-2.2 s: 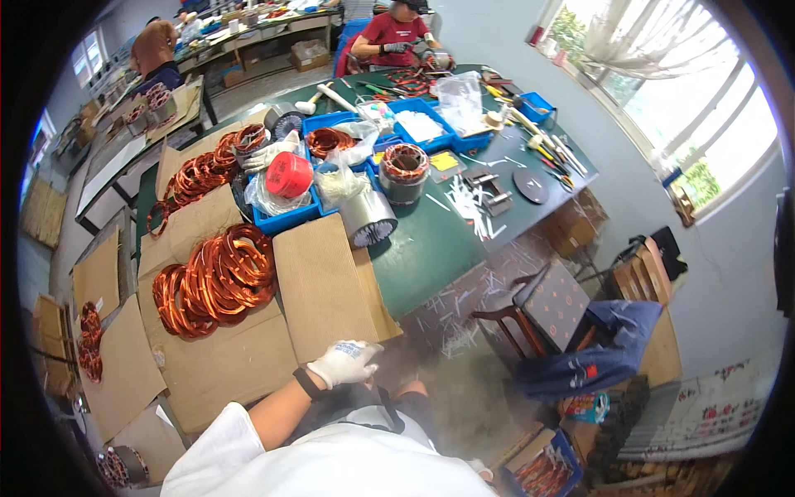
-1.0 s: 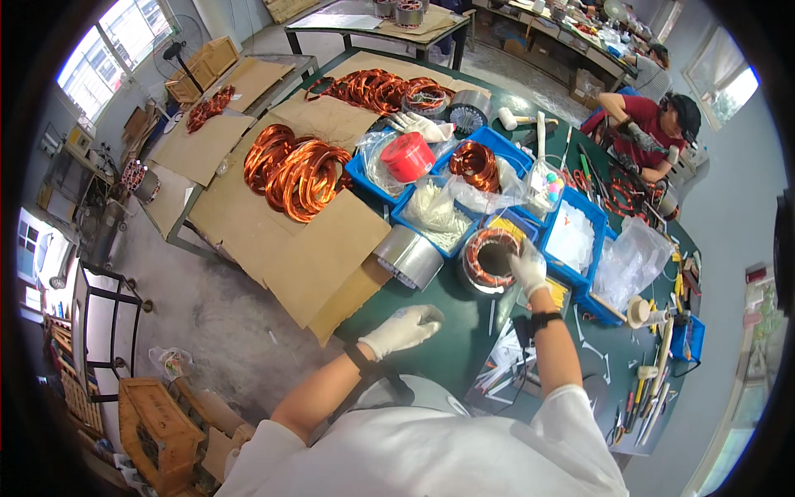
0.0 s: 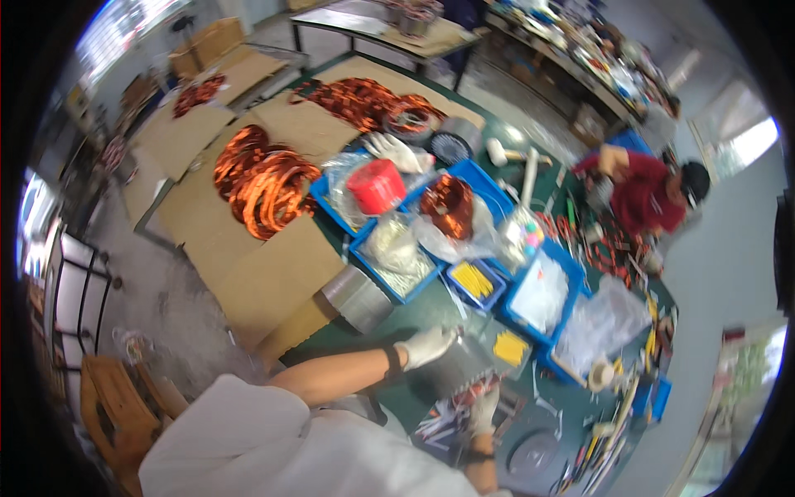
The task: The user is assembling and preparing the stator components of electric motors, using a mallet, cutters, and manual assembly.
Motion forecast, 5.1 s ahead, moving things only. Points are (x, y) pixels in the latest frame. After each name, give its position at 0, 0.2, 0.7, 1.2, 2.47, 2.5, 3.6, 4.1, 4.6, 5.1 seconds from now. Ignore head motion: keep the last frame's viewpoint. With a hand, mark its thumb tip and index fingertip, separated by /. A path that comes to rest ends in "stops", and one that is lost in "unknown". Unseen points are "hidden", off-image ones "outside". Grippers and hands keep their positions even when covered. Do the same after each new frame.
steel stator with laced copper windings: (460, 370) (441, 404) (373, 449) (195, 388) (144, 202) (144, 202) (121, 181) stops
left hand: (456, 328)/(444, 341) (446, 367)/(427, 376) (356, 396)/(348, 400) (186, 352)/(202, 361) (136, 194)/(147, 201) (136, 193)/(147, 199) (119, 188)/(122, 172) (107, 153)/(113, 150) (111, 258)/(119, 246) (163, 329)/(178, 323)
right hand: (477, 386)/(487, 375) (478, 406)/(474, 407) (435, 426)/(446, 401) (273, 378)/(273, 372) (162, 199)/(168, 197) (163, 200)/(169, 198) (132, 166)/(137, 164) (141, 189)/(145, 190) (202, 413)/(206, 416) (194, 406)/(200, 410)

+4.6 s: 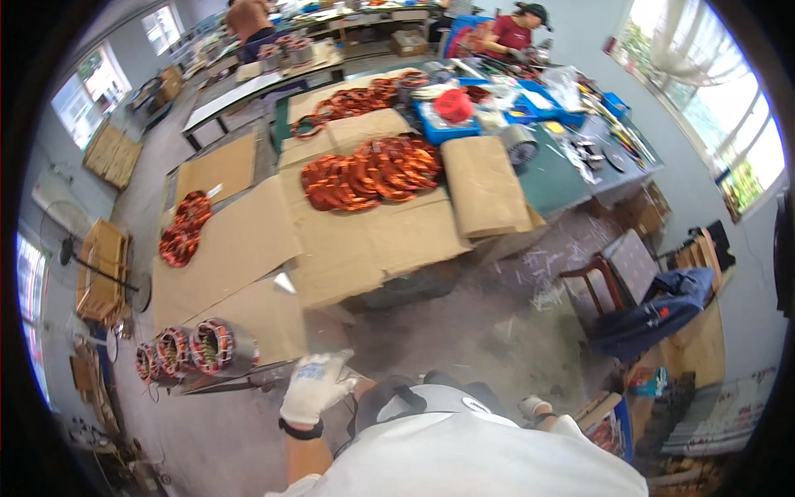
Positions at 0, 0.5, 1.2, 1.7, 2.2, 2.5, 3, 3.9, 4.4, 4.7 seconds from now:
wooden chair with patterned seat: (631, 267) (631, 267) (631, 267) (648, 238) (648, 174) (642, 129) stops
metal roller stand: (588, 152) (588, 152) (588, 152) (588, 152) (588, 152) (588, 152) (586, 153) (579, 154) (544, 185) (541, 190)
flat amber stick: hidden hidden hidden hidden (579, 183) (587, 175) (620, 160) (622, 149) stops
left hand: (354, 380)/(347, 353) (503, 286)/(501, 266) (566, 258)/(561, 251) (591, 197)/(587, 198) (579, 191)/(572, 193) (588, 188)/(590, 194) (600, 181)/(591, 164) (601, 159)/(571, 147) (572, 194)/(555, 173) (529, 146)/(515, 136)
right hand: (520, 408)/(520, 411) (508, 420)/(509, 422) (587, 336)/(586, 340) (625, 235)/(625, 236) (609, 195)/(606, 198) (591, 179)/(592, 189) (620, 164)/(618, 170) (614, 176)/(620, 166) (617, 175)/(621, 171) (624, 154)/(622, 157)

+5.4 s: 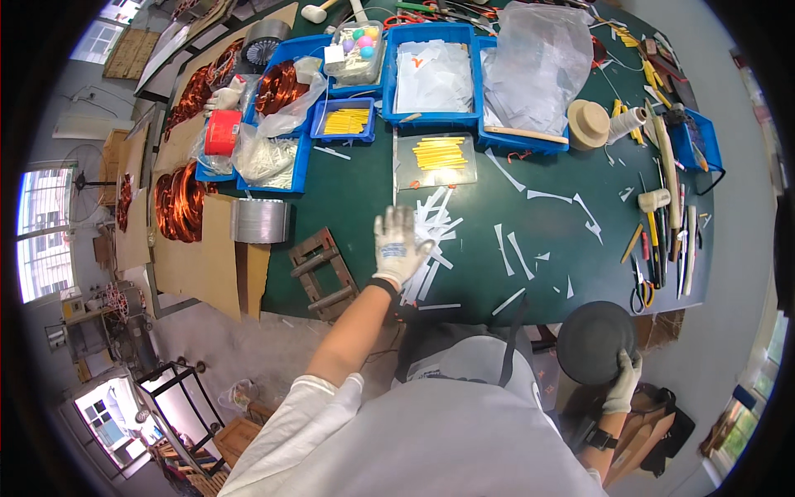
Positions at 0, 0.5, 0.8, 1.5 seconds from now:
dark round disc: (596, 343) (581, 381) (545, 362) (545, 346)
pile of white paper strips: (430, 239) (471, 249) (522, 236) (564, 248)
left hand: (431, 243)/(407, 207) (416, 315)/(445, 265) (497, 304)/(509, 250) (546, 223)/(576, 186)
right hand: (624, 351)/(626, 346) (599, 392)/(605, 387) (564, 377)/(566, 374) (552, 361)/(552, 355)

